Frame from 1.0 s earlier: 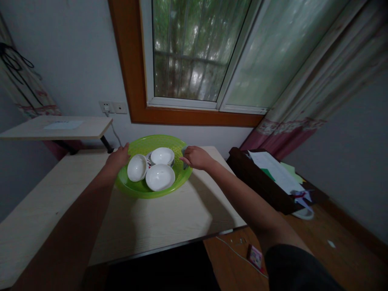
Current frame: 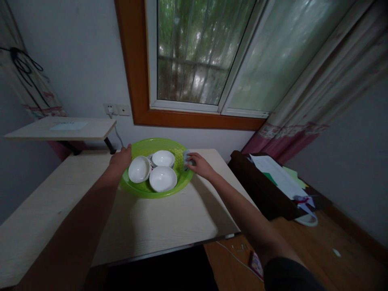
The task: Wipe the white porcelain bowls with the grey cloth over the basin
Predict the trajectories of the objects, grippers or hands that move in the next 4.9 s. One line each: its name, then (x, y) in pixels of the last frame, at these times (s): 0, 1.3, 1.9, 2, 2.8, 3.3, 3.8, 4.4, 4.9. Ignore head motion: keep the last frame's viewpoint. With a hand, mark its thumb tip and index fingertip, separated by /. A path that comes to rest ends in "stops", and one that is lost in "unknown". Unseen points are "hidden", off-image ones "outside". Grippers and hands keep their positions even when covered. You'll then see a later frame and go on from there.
right hand: (187, 165)/(187, 162) (185, 158)/(183, 155) (176, 176)/(187, 181) (175, 178)/(187, 184) (173, 181)/(182, 184) (177, 183)/(182, 185) (178, 173)/(183, 171) (186, 166)/(186, 169) (181, 178)/(187, 182)

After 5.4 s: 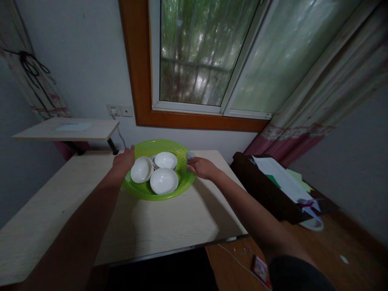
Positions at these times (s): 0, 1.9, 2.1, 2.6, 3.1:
green plastic basin: (159, 169) (150, 171) stops
grey cloth: (190, 158) (185, 163) (187, 172) (187, 163) hidden
right hand: (187, 169)/(188, 171) (175, 177)/(183, 179) (165, 190)/(176, 193) (170, 179)/(182, 181) unknown

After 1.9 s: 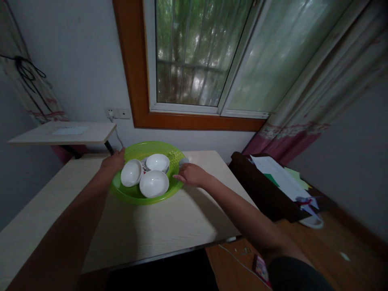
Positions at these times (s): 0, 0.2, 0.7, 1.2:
grey cloth: (184, 163) (186, 173) (185, 164) hidden
right hand: (174, 178)/(182, 179) (164, 191)/(175, 194) (169, 180)/(180, 182) unknown

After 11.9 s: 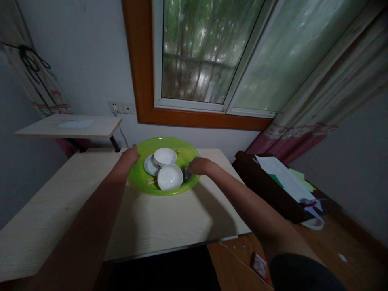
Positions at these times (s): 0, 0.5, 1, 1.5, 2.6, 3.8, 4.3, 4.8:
grey cloth: (189, 171) (188, 172) (188, 174) (188, 167) (186, 170) (185, 171) (165, 187) (187, 165)
white porcelain bowl: (170, 178) (170, 178) (170, 178) (170, 178) (172, 161) (166, 154) stops
left hand: (140, 156)/(136, 150) (139, 156)/(136, 150) (140, 156)/(136, 150) (139, 153)/(137, 145) (161, 157)/(161, 165) (157, 150)/(151, 160) (142, 154)/(140, 151) (140, 160)/(140, 146)
right hand: (186, 171)/(192, 172) (173, 187)/(182, 192) (185, 172)/(189, 173) (186, 169)/(191, 172) (185, 169)/(191, 171) (185, 172)/(192, 173) (163, 191)/(159, 190) (184, 169)/(192, 168)

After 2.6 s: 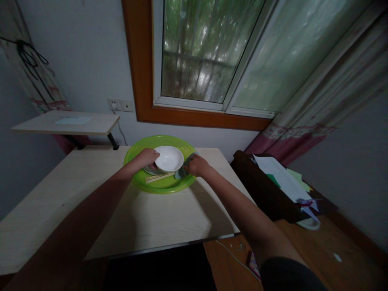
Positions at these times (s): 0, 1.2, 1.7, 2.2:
grey cloth: (184, 169) (183, 169) (161, 185) (185, 164)
white porcelain bowl: (169, 159) (164, 152) stops
left hand: (159, 155)/(158, 163) (156, 148)/(150, 158) (140, 152)/(139, 149) (138, 158)/(138, 144)
right hand: (183, 168)/(189, 169) (183, 170)/(190, 171) (159, 189)/(156, 188) (182, 168)/(190, 167)

